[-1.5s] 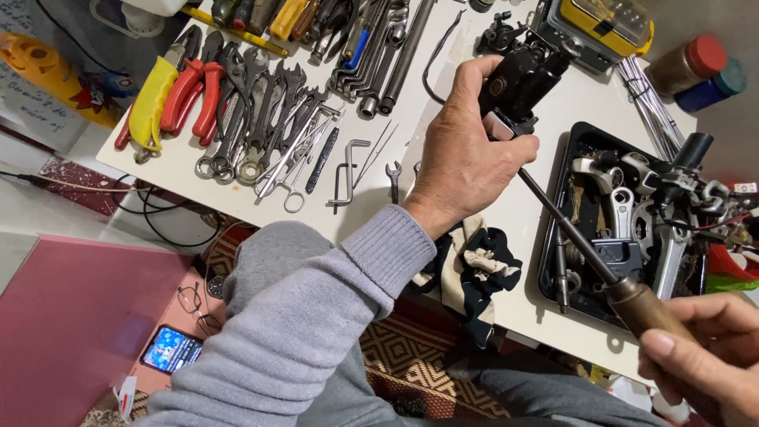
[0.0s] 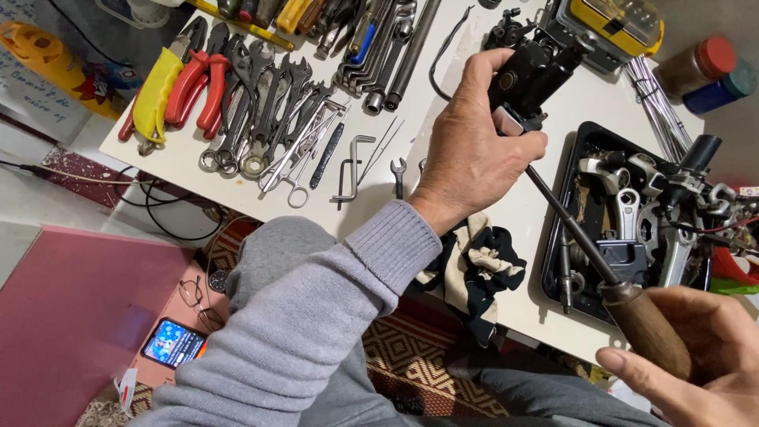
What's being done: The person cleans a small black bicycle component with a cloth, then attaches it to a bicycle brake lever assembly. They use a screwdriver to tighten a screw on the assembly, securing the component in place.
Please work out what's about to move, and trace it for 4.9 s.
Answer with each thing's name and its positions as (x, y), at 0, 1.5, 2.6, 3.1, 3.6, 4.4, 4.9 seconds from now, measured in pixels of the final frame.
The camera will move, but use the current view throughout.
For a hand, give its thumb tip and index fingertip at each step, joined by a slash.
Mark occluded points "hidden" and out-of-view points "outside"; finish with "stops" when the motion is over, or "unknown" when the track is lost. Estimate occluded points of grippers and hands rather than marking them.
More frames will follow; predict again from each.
right hand: (607, 356)/(649, 301) (667, 329)/(635, 326) (671, 340)/(637, 324) (656, 342)/(642, 334) (622, 363)/(655, 319) (655, 339)/(632, 306) (669, 345)/(644, 293)

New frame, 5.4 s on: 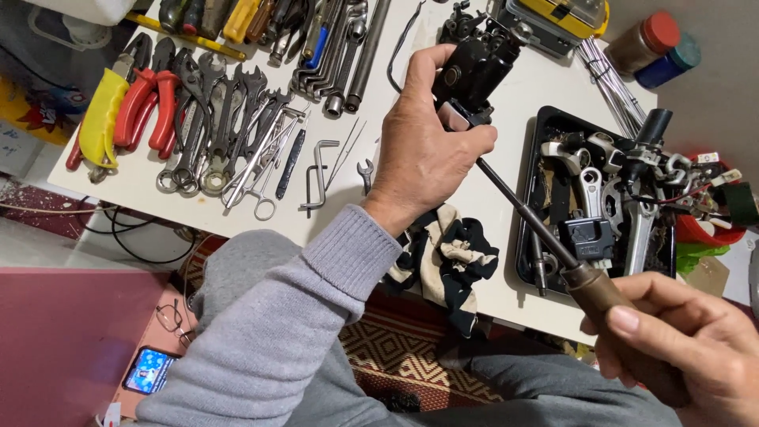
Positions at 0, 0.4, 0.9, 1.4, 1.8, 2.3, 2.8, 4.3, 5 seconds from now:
right hand: (617, 317)/(594, 304) (607, 322)/(593, 282) (622, 310)/(589, 301) (622, 315)/(593, 315) (593, 344)/(599, 295) (598, 333)/(600, 287) (594, 331)/(601, 280) (601, 337)/(603, 289) (612, 319)/(590, 294)

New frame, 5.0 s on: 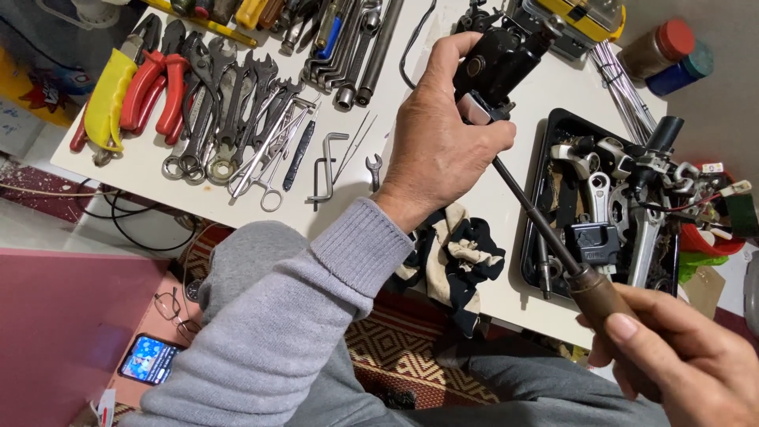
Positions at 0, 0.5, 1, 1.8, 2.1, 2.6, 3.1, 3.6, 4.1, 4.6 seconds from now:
black brake lever assembly with silver lever: (493, 76) (495, 81) (493, 81) (497, 80) (498, 77) (499, 80) (446, 69) (463, 131) stops
wooden-handled screwdriver: (574, 266) (570, 269) (567, 268) (567, 270) (566, 273) (565, 275) (586, 248) (524, 220) (513, 214) (501, 215)
left hand: (498, 126)/(484, 43) (493, 130)/(485, 50) (493, 126)/(478, 49) (508, 121)/(480, 39) (510, 119)/(481, 34) (511, 120)/(486, 34) (501, 83)/(445, 30) (464, 43)/(486, 76) (463, 50)/(483, 92) (460, 53)/(480, 93)
right hand: (622, 325)/(599, 299) (598, 334)/(597, 297) (610, 321)/(577, 301) (598, 322)/(585, 289) (609, 322)/(580, 290) (610, 318)/(577, 297) (616, 298)/(594, 269) (525, 250)/(537, 221) (508, 241)/(525, 208) (494, 249)/(510, 218)

